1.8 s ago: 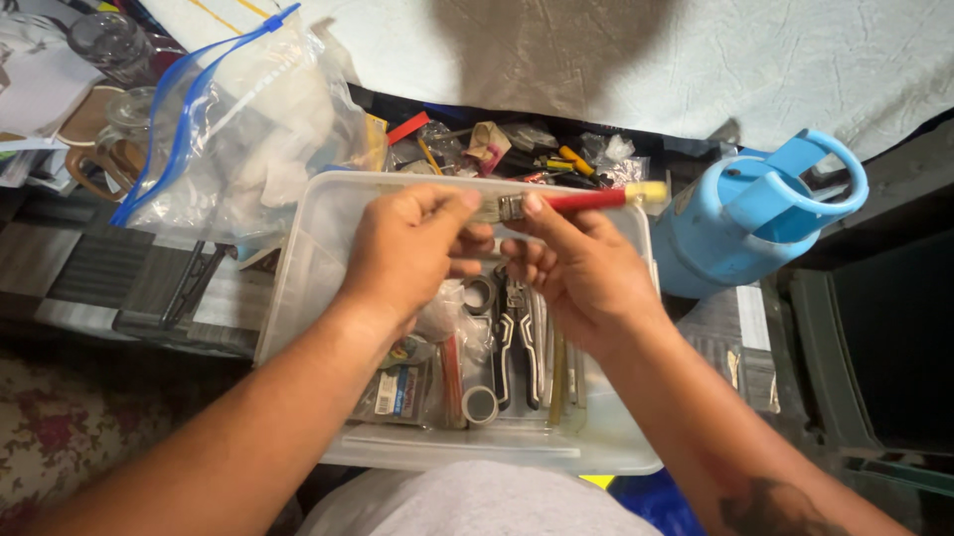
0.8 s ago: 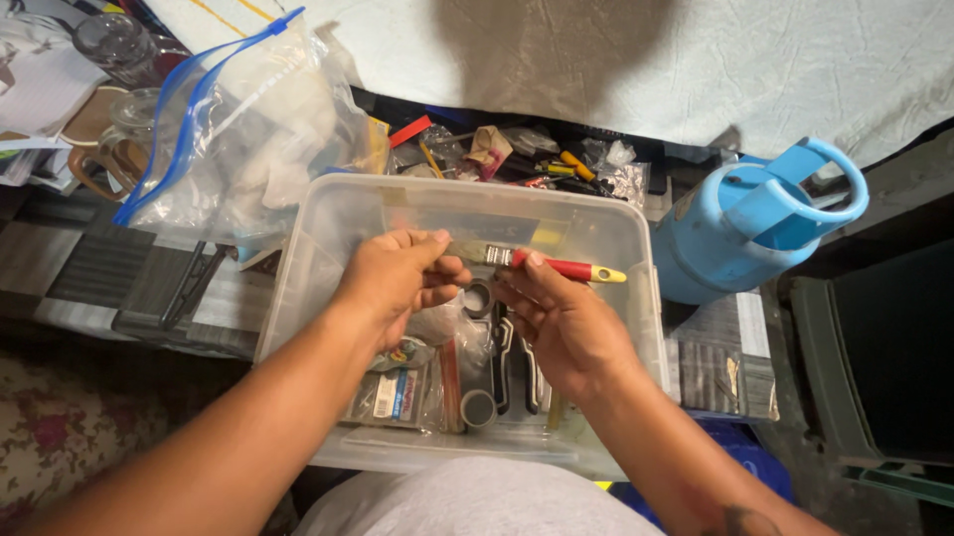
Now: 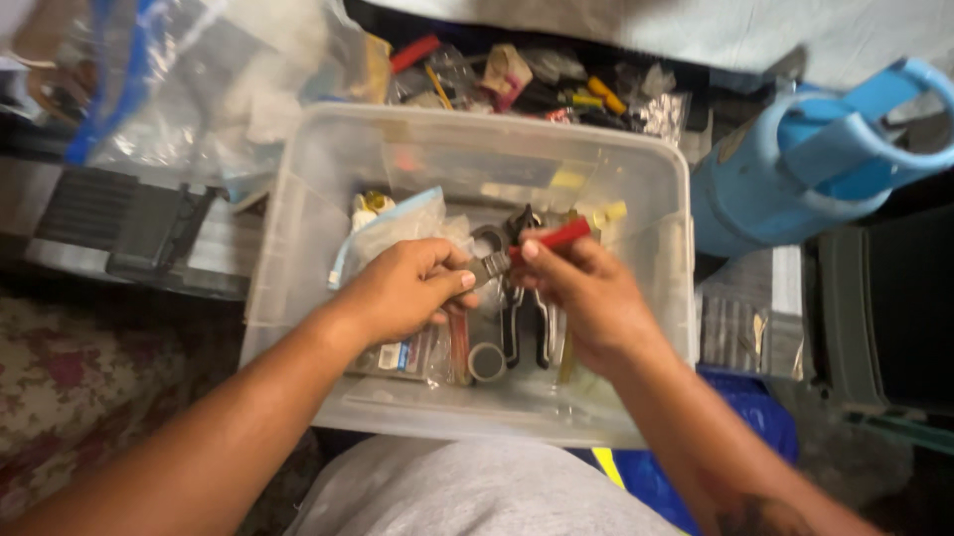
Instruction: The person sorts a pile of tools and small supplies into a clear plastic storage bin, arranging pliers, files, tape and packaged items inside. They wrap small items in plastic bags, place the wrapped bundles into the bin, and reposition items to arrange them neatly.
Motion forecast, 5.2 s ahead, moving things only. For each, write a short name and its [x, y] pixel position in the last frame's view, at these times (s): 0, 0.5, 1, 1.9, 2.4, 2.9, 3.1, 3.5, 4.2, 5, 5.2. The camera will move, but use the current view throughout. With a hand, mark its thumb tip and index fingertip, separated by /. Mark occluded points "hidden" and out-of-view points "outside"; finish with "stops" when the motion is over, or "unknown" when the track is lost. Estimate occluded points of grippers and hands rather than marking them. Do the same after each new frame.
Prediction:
red-handled paintbrush: [537, 247] [549, 211] [511, 195] [453, 202] [449, 202] [439, 199] [441, 198] [442, 201] [477, 191] stops
small clear zip bag with light blue strip: [400, 226] [400, 226] [429, 258] [423, 259] [433, 251] [432, 250] [434, 248] [435, 245] [439, 236] [364, 207] [363, 206]
left hand: [470, 278]/[474, 278] [479, 269]/[470, 237] [427, 275]/[404, 248] [419, 278]/[394, 259] [424, 253]/[405, 244] [421, 252]/[407, 248] [419, 253]/[408, 248] [421, 251]/[410, 244] [441, 246]/[440, 225] [461, 217]/[458, 206] [464, 218]/[459, 210]
right hand: [532, 249]/[523, 243] [543, 215]/[538, 206] [520, 190]/[514, 197] [485, 196]/[468, 205] [473, 197]/[456, 203] [483, 218]/[471, 210] [487, 230]/[479, 225] [489, 243]/[476, 217] [476, 238]/[471, 226] [594, 84]/[603, 91] [578, 104]/[585, 98]

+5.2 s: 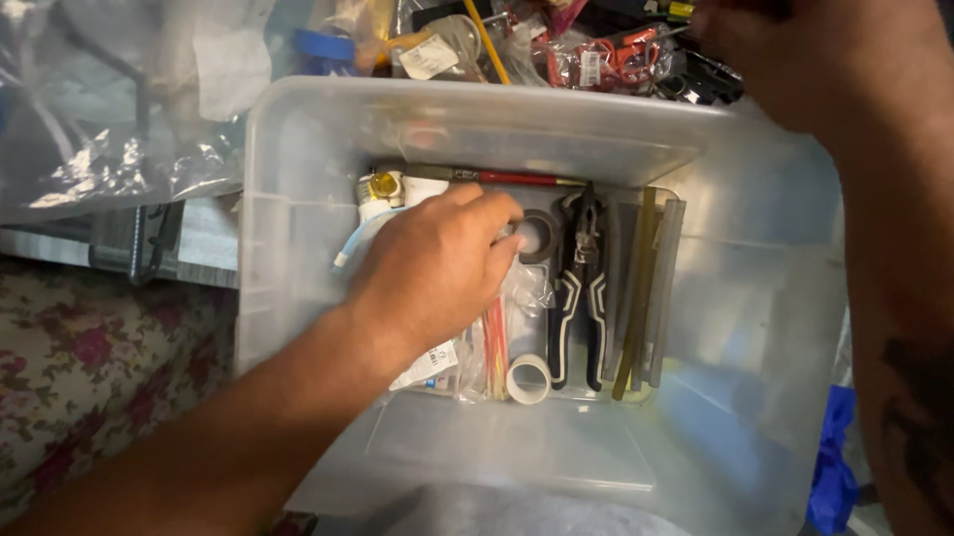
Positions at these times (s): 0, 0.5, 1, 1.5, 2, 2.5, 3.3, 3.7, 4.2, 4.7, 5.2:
small clear zip bag with light blue strip: [367, 235] [377, 240] [466, 271] stops
left hand: [516, 244]/[507, 227] [512, 259]/[499, 241] [538, 214]/[536, 186] [537, 101]/[542, 61] [536, 94]/[538, 78] [547, 102]/[548, 87] [543, 106]/[549, 89] [540, 110]/[546, 92] [535, 113]/[545, 96] [544, 111]/[550, 96] [537, 114]/[547, 96]
right hand: [713, 28]/[726, 14] [682, 69]/[693, 46] [683, 74]/[691, 59] [689, 64]/[675, 52] [639, 71]/[634, 28] [635, 93]/[655, 60] outside [549, 18]/outside [663, 1]/outside [771, 19]/[747, 5] outside

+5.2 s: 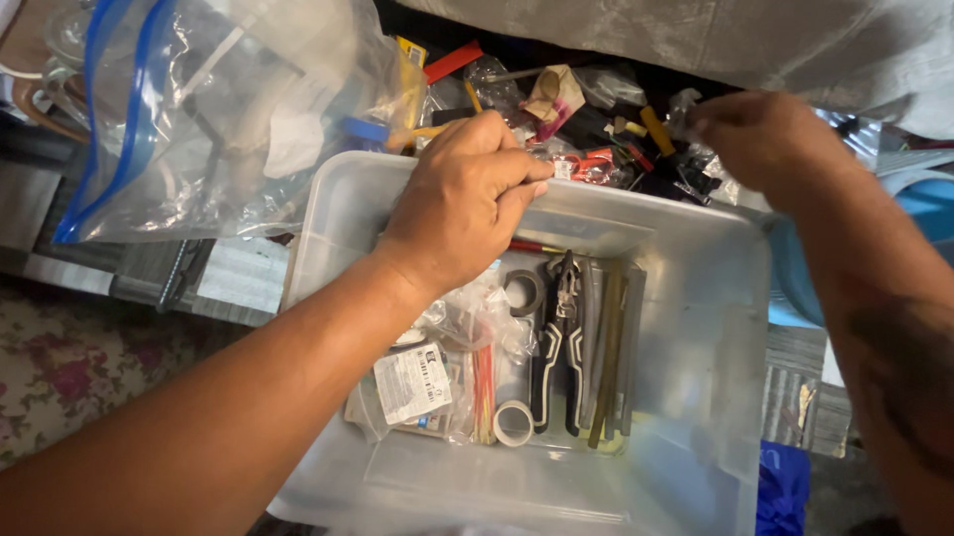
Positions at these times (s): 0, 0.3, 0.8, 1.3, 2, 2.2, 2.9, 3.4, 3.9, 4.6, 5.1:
clear plastic wrapper sleeve: [683, 113] [689, 92] [624, 240] [525, 409] [499, 389] [518, 385] [595, 368] [524, 399] [455, 428] [491, 353] [509, 359]
small black component with red and black wires: hidden [690, 75] [626, 141] [556, 190] [567, 214] [580, 228] [620, 289] [576, 308] [505, 365] [583, 269] [622, 254]
left hand: [535, 185]/[543, 174] [538, 183]/[542, 160] [565, 170]/[584, 100] [521, 216]/[540, 156] [454, 234]/[449, 246] [468, 233]/[452, 266] [519, 219]/[512, 217] [454, 256]/[429, 251] [430, 234]/[425, 238] [376, 192]/[378, 226] [365, 200]/[375, 205]
right hand: [699, 125]/[692, 116] [764, 69]/[721, 75] [760, 152]/[681, 152] [616, 199]/[576, 151] [604, 196]/[616, 153] [609, 211]/[624, 168] [622, 305]/[661, 267] [582, 313]/[581, 279] [515, 381]/[533, 354] [620, 265]/[612, 257] [661, 237]/[650, 232]

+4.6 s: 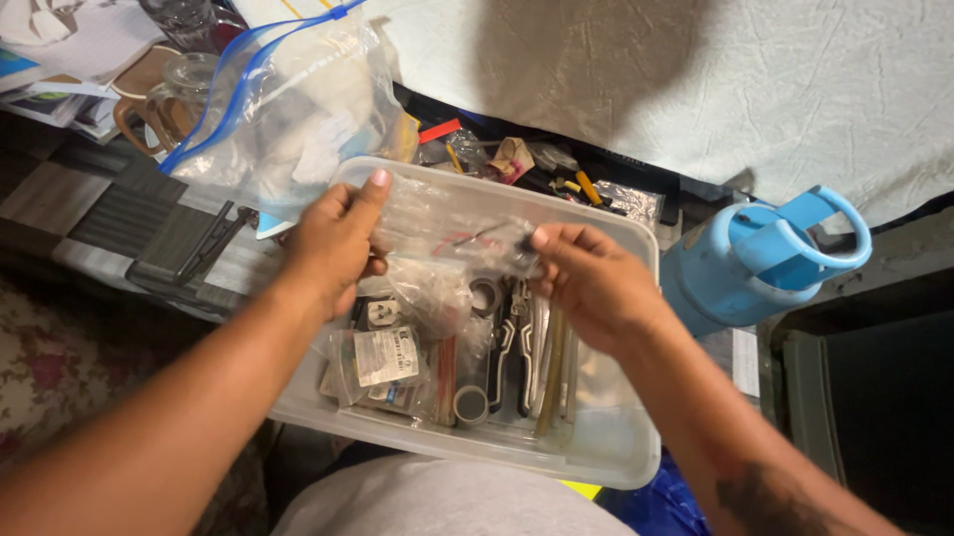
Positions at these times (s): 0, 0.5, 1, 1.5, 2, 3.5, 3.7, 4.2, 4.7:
clear plastic wrapper sleeve: [452, 226] [460, 218] [457, 171] [462, 152] [476, 159] [518, 242] [568, 211] [547, 237] [507, 262]
small black component with red and black wires: [522, 243] [545, 225] [498, 248] [499, 212] [503, 213] [469, 295] [443, 258] [394, 285] [431, 287]
left hand: [383, 181]/[380, 211] [378, 176]/[381, 191] [454, 185]/[459, 198] [449, 170]/[443, 158] [490, 231]/[486, 188] [440, 250]/[462, 283] [412, 221]/[418, 257] [419, 229]/[403, 259] [427, 267]/[417, 262]
right hand: [545, 236]/[541, 234] [568, 213]/[563, 213] [530, 242]/[518, 234] [519, 205]/[520, 195] [533, 210]/[530, 211] [571, 182]/[545, 200] [670, 164]/[634, 181] [640, 214]/[605, 214] [590, 247]/[557, 246]

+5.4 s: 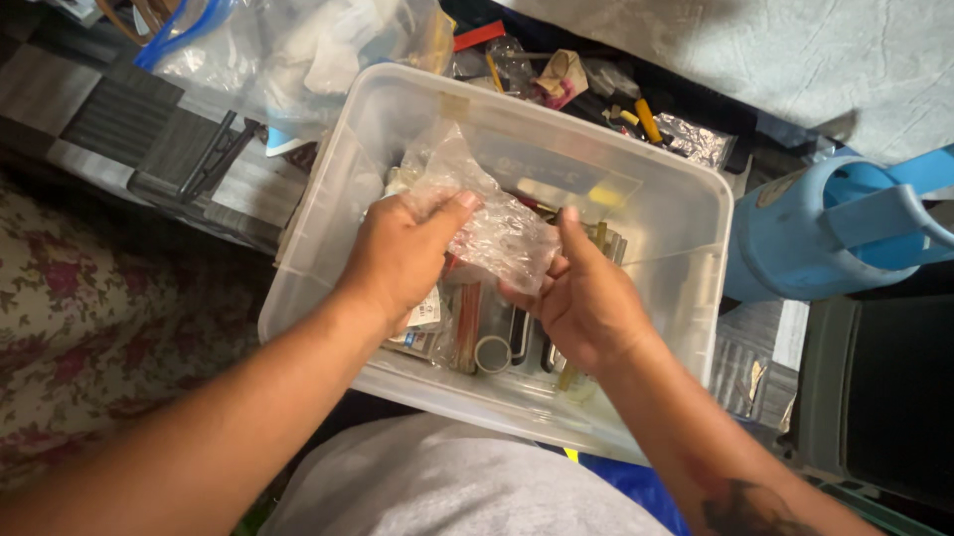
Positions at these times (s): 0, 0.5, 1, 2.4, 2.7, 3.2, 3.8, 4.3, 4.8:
clear plastic wrapper sleeve: [484, 220] [497, 193] [542, 242] [522, 264] [517, 264] [533, 246] [556, 256] [565, 282] [552, 286]
small black component with red and black wires: [449, 259] [427, 214] [494, 222] [421, 154] [421, 152] [421, 149] hidden hidden [436, 159]
left hand: [469, 198]/[485, 203] [452, 158]/[453, 157] [536, 177]/[532, 183] [408, 145]/[425, 142] [402, 157]/[418, 163] [388, 146]/[414, 142] [416, 197]/[431, 195] [415, 189]/[437, 170] [404, 312]/[412, 267]
right hand: [567, 220]/[527, 229] [568, 220]/[584, 205] [563, 248]/[577, 219] [538, 238]/[534, 240] [537, 242]/[535, 244] [554, 230]/[553, 233] [570, 239]/[578, 241] [581, 266]/[592, 267] [552, 247]/[570, 245]

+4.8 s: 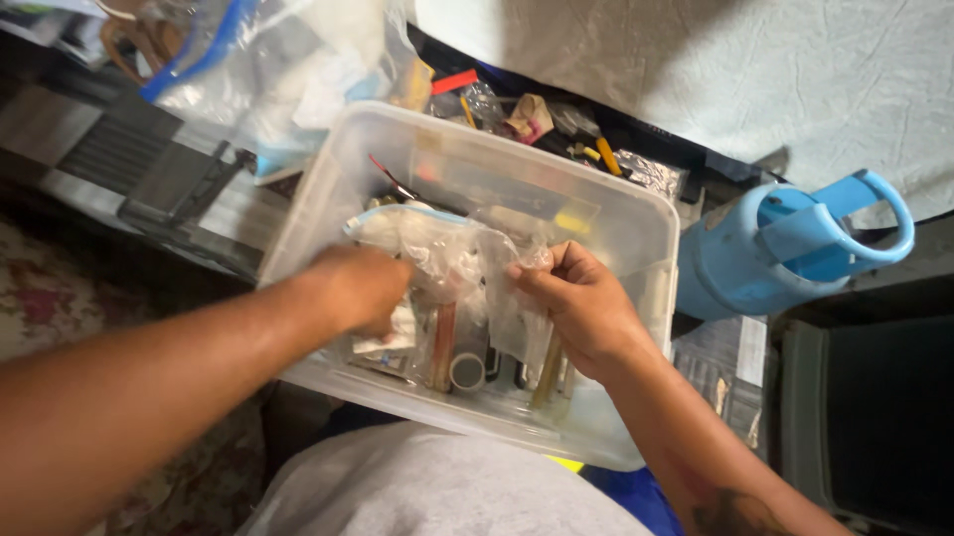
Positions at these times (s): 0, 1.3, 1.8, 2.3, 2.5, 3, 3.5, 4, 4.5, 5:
clear plastic wrapper sleeve: [522, 305] [578, 264] [555, 285] [565, 260] [556, 260] [526, 279] [529, 259] [502, 267] [509, 255] [525, 229]
white-labelled bag of colored tubing: [385, 328] [546, 214] [539, 211] [543, 191] [538, 188] [493, 219] [511, 228] [503, 223] [511, 210] [513, 210]
left hand: [384, 336]/[392, 294] [537, 178]/[537, 178] [541, 189]/[525, 156] [544, 259]/[529, 139] [555, 249]/[534, 142] [512, 255]/[497, 195] [524, 273]/[535, 227] [521, 257]/[533, 219] [526, 245]/[547, 187] [523, 243]/[538, 191]
right hand: [520, 270]/[537, 268] [599, 238]/[616, 223] [572, 217]/[569, 226] [589, 192]/[587, 201] [578, 195]/[573, 196] [566, 229]/[554, 234] [555, 235]/[556, 239] [524, 266]/[521, 221] [578, 214]/[526, 222] [555, 221]/[545, 222]

